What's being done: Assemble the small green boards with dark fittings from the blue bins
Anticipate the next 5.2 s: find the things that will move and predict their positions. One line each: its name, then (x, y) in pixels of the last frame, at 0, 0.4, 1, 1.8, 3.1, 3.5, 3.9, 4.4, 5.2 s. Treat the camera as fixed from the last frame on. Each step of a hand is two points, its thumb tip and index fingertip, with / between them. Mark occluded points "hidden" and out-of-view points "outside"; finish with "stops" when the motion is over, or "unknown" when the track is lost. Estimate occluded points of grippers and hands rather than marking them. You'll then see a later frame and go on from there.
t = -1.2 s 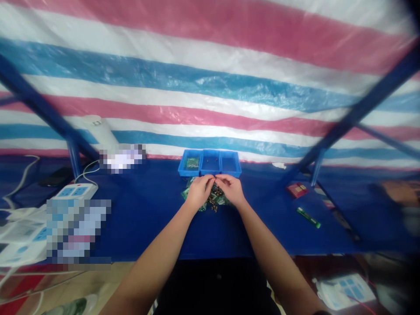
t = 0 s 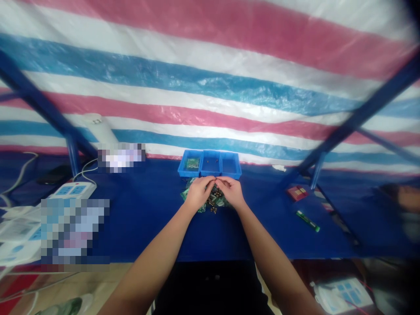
right hand: (218, 182)/(216, 178) (218, 182)/(216, 178) (216, 183)/(215, 178) (217, 183)/(216, 178) (216, 184)/(216, 179) (216, 182)/(215, 177) (221, 183)/(218, 180) (215, 189)/(214, 188) (219, 192)/(213, 188)

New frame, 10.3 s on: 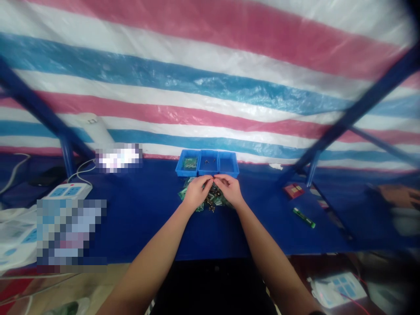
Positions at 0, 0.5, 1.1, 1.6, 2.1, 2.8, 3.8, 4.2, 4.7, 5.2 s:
right hand: (216, 181)/(214, 177) (216, 182)/(215, 180) (216, 184)/(214, 181) (214, 185)/(212, 177) (210, 183)/(210, 180) (212, 184)/(211, 182) (217, 179)/(217, 180) (214, 184)/(212, 181) (213, 186)/(211, 187) (211, 188)/(210, 188)

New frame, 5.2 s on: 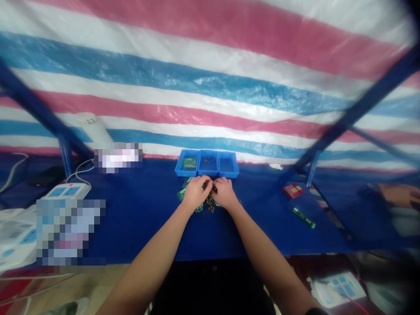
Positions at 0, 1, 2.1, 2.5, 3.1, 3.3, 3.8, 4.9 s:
right hand: (211, 188)/(210, 188) (215, 181)/(214, 177) (214, 181)/(212, 178) (215, 180)/(213, 179) (216, 182)/(216, 182) (216, 182)/(215, 181) (216, 181)/(214, 178) (215, 182)/(213, 177)

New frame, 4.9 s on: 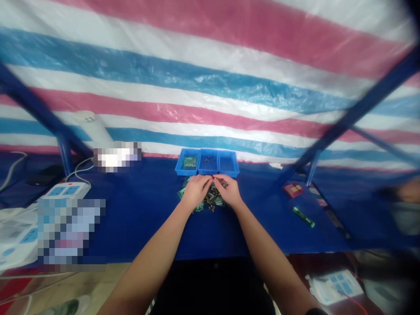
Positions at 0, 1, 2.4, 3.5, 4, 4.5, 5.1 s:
left hand: (211, 182)/(213, 180) (211, 181)/(213, 177) (203, 176)/(205, 177) (210, 179)/(209, 175) stops
right hand: (216, 181)/(213, 177) (216, 180)/(214, 176) (216, 189)/(218, 182) (223, 175)/(221, 175) (220, 176)/(220, 177) stops

